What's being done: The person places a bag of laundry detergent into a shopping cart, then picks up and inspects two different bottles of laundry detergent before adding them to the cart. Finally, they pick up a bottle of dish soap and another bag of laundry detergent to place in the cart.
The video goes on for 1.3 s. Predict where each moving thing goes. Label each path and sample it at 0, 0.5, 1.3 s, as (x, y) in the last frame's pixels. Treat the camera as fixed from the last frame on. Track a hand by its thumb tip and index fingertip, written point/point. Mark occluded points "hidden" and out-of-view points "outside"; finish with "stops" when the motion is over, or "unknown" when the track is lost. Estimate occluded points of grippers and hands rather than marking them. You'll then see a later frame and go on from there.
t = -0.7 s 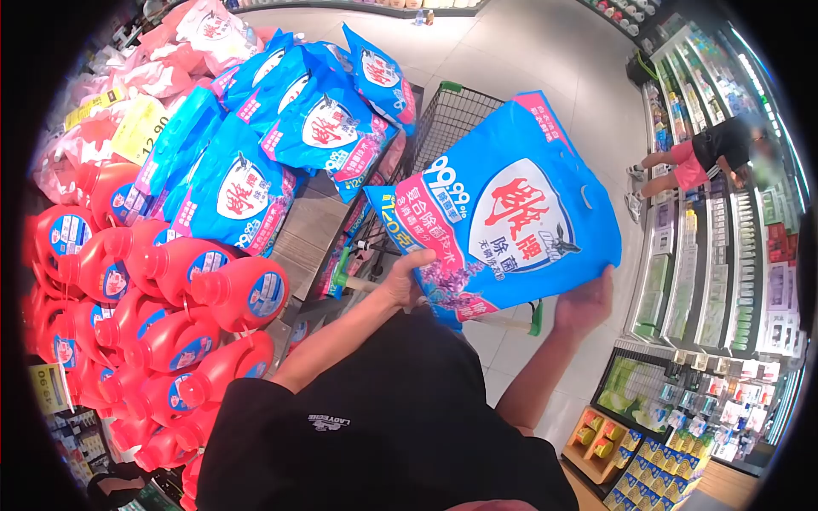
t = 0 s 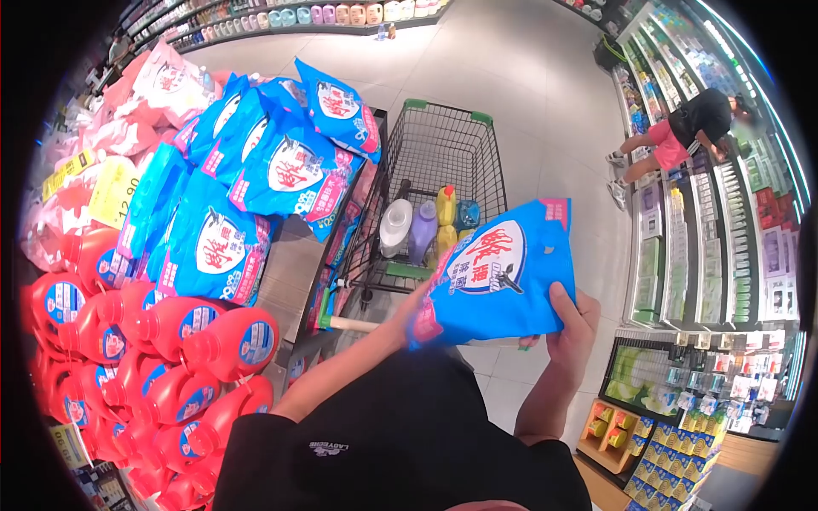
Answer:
blue bag of laundry detergent: (496, 273) (500, 174) (472, 170)
left hand: (438, 274)/(466, 279) (473, 249)/(464, 236) (418, 287)/(416, 279)
right hand: (561, 283)/(539, 296) (527, 148)/(520, 166) (473, 191)/(474, 192)

